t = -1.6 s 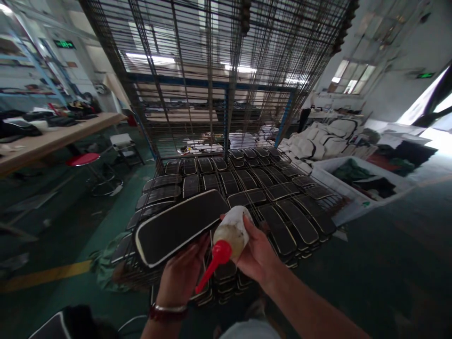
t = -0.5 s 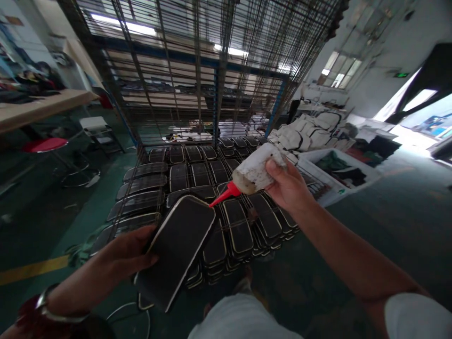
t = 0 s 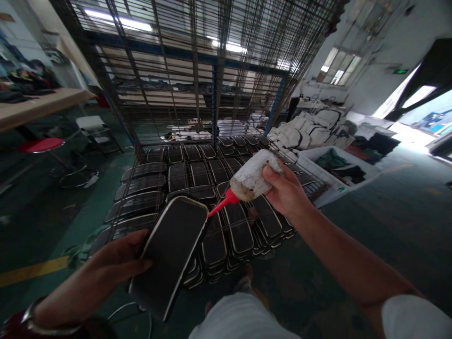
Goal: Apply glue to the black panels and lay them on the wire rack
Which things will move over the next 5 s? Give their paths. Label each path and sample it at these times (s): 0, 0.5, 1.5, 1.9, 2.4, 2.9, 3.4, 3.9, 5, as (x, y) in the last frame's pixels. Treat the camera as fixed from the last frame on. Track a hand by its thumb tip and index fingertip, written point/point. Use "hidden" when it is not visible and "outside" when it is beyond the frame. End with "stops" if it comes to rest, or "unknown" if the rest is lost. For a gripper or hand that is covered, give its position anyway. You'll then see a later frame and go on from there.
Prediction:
glue bottle with red nozzle: (253, 178) (252, 185) (237, 228) (235, 253) (231, 245) (225, 195) (235, 188) (232, 213) (247, 195)
black panel with white piping: (171, 255) (174, 255) (168, 258) (166, 253) (165, 242) (193, 247) (190, 248) (187, 234) (195, 220)
left hand: (157, 260)/(167, 237) (166, 257)/(173, 233) (169, 246)/(175, 223) (164, 240)/(171, 223) (156, 239)/(157, 224) (180, 250)/(186, 225) (179, 251)/(183, 228) (177, 235)/(182, 213) (186, 254)/(184, 224)
right hand: (263, 168)/(258, 160) (263, 174)/(262, 172) (246, 224)/(244, 201) (245, 258)/(241, 217) (241, 235)/(238, 220) (231, 192)/(235, 182) (240, 188)/(243, 171) (238, 195)/(229, 200) (248, 202)/(258, 182)

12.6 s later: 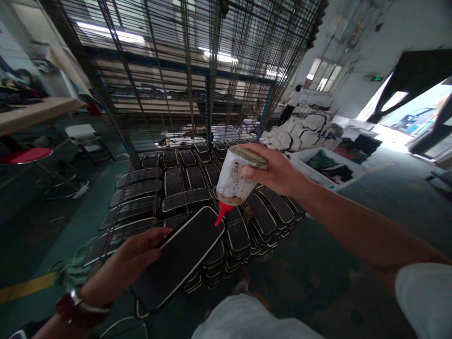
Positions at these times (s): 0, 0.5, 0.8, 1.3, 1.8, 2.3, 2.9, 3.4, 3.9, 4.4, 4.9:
glue bottle with red nozzle: (237, 177) (235, 178) (235, 178) (240, 175) (239, 175) (238, 176) (250, 185) (252, 179) (244, 185) (232, 204) (226, 228)
black panel with white piping: (179, 259) (171, 267) (172, 267) (174, 285) (175, 284) (174, 282) (171, 277) (170, 259) (173, 256) (171, 251) (168, 247)
left hand: (170, 253)/(177, 238) (155, 261)/(164, 242) (155, 262)/(164, 244) (145, 275)/(158, 255) (152, 271)/(163, 253) (154, 269)/(161, 250) (150, 262)/(158, 248) (154, 256)/(155, 238) (159, 256)/(158, 233) (162, 247)/(162, 229) (155, 245)/(156, 227)
right hand: (235, 172)/(230, 157) (246, 162)/(234, 166) (247, 162)/(237, 168) (250, 162)/(241, 164) (245, 165)/(241, 165) (243, 167)/(239, 162) (260, 178)/(250, 169) (261, 169)/(258, 170) (250, 175)/(250, 175) (239, 199)/(239, 187) (234, 228)/(230, 200)

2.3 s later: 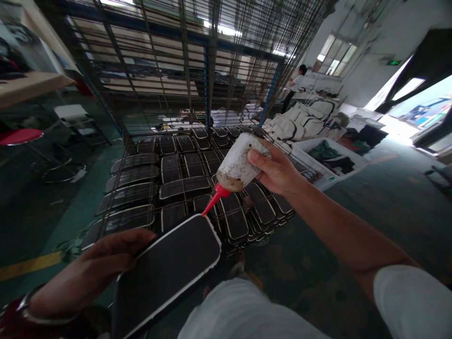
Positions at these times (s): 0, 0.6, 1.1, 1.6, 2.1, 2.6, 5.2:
glue bottle with red nozzle: (239, 165) (253, 175) (255, 168) (245, 174) (231, 195) (224, 221) (223, 208)
black panel with white piping: (167, 274) (165, 268) (164, 250) (167, 246) (165, 241) (162, 237) (166, 214)
left hand: (145, 261)/(154, 242) (142, 254)/(151, 238) (146, 248)/(147, 227) (151, 247)/(151, 222) (154, 239)/(155, 219) (148, 235)/(149, 216) (162, 236)/(152, 223)
right hand: (246, 154)/(240, 148) (266, 167)/(253, 156) (266, 157)/(262, 158) (253, 163)/(252, 163) (239, 190)/(239, 177) (233, 222)/(230, 191) (231, 189)/(217, 195)

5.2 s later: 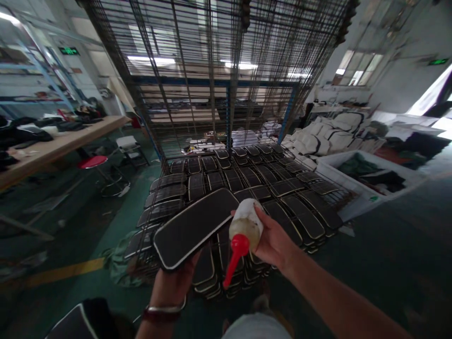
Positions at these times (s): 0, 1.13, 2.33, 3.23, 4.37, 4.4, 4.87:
glue bottle with red nozzle: (246, 226) (272, 182) (268, 208) (266, 241) (246, 234) (249, 226) (245, 205)
black panel with white piping: (196, 228) hidden (204, 259) (202, 252) (196, 230) (197, 233) (218, 248)
right hand: (254, 208)/(240, 213) (284, 174)/(276, 167) (277, 202)/(275, 195) (280, 245)/(272, 210) (258, 221)/(251, 221) (259, 216)/(252, 217) (249, 207)/(253, 190)

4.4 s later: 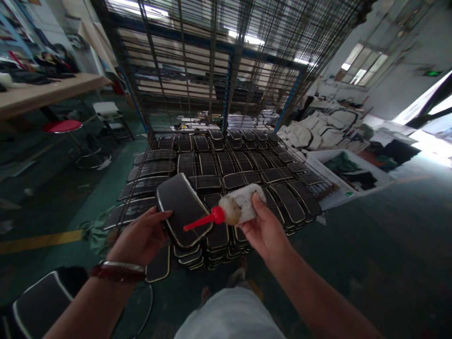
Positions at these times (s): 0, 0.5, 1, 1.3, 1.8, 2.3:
glue bottle with red nozzle: (239, 205) (237, 183) (246, 186) (244, 203) (245, 204) (253, 194)
black panel with white piping: (184, 209) (205, 224) (201, 226) (199, 219) (212, 217) (209, 218)
left hand: (177, 217)/(175, 205) (195, 230)/(200, 206) (193, 229)/(197, 208) (190, 221)/(194, 205) (203, 231)/(202, 215) (199, 236)/(198, 216)
right hand: (251, 195)/(243, 197) (242, 185)/(247, 170) (254, 185)/(254, 166) (255, 184)/(242, 191) (252, 192)/(241, 195) (265, 194)/(267, 181)

